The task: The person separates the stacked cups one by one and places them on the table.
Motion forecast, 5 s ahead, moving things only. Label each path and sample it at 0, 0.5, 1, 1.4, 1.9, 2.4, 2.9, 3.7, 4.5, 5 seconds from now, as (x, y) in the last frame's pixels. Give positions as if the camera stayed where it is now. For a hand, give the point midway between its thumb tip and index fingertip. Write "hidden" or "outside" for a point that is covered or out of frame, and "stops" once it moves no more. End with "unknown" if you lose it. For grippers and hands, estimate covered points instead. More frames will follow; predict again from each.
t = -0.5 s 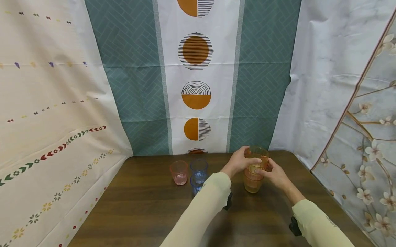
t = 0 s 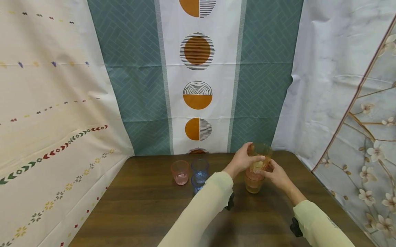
yellow translucent cup: (259, 156) (257, 145) (236, 140) (218, 140) (199, 145) (184, 154) (177, 164) (175, 177) (178, 184) (178, 187)
left hand: (257, 149) (253, 136) (230, 132) (213, 132) (193, 137) (178, 148) (171, 159) (170, 172) (173, 180) (174, 182)

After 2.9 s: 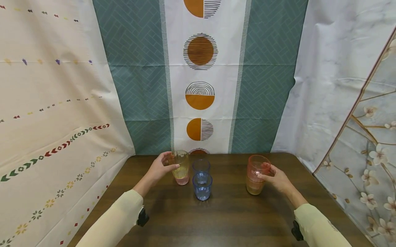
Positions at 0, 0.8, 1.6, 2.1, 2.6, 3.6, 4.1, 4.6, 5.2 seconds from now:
yellow translucent cup: (179, 164) (177, 177) (179, 184) (180, 187) stops
left hand: (173, 159) (172, 172) (174, 180) (175, 182) (175, 183) (172, 175) (177, 164) (194, 156) (221, 154)

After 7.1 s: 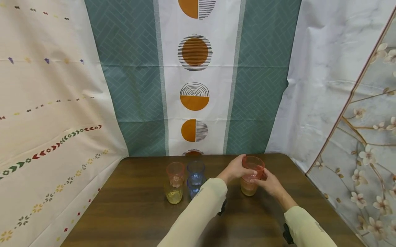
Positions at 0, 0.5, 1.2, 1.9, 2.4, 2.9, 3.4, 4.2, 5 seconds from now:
pink translucent cup: (252, 167) (252, 166) (244, 152) (210, 141) (189, 141) (172, 143) (162, 150) (152, 163) (153, 171)
left hand: (250, 164) (249, 160) (239, 145) (207, 134) (184, 134) (167, 137) (156, 143) (146, 157) (148, 167)

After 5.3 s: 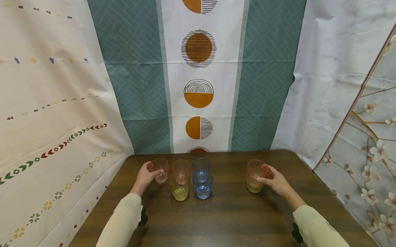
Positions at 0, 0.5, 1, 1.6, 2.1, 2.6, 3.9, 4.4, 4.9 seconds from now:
left hand: (154, 167) (155, 168) (153, 163) (163, 144) (186, 138) (205, 140) (248, 163) (252, 167) (253, 168)

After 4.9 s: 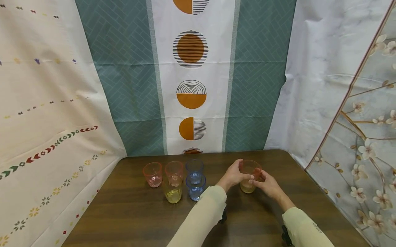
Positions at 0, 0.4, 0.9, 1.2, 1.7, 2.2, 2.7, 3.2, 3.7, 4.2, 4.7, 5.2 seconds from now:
pink translucent cup: (249, 173) (249, 173) (249, 172) (249, 171) (248, 165) (245, 162) (242, 160) (237, 158) (229, 156) (218, 155) (204, 153) (191, 153)
left hand: (246, 168) (247, 168) (246, 167) (246, 165) (244, 159) (241, 155) (238, 154) (232, 151) (224, 149) (213, 148) (199, 147) (184, 146)

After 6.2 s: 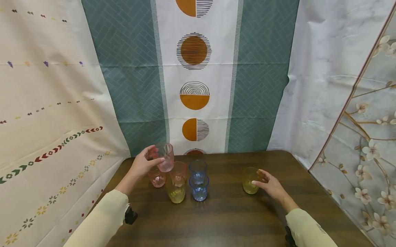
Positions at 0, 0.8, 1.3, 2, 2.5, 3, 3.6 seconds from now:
pink translucent cup: (165, 157) (149, 173) (148, 182) (151, 190) stops
yellow translucent cup: (251, 180) (251, 180) (251, 180) (251, 181) (250, 181) (244, 178) (230, 180)
left hand: (157, 152) (141, 168) (140, 179) (146, 187) stops

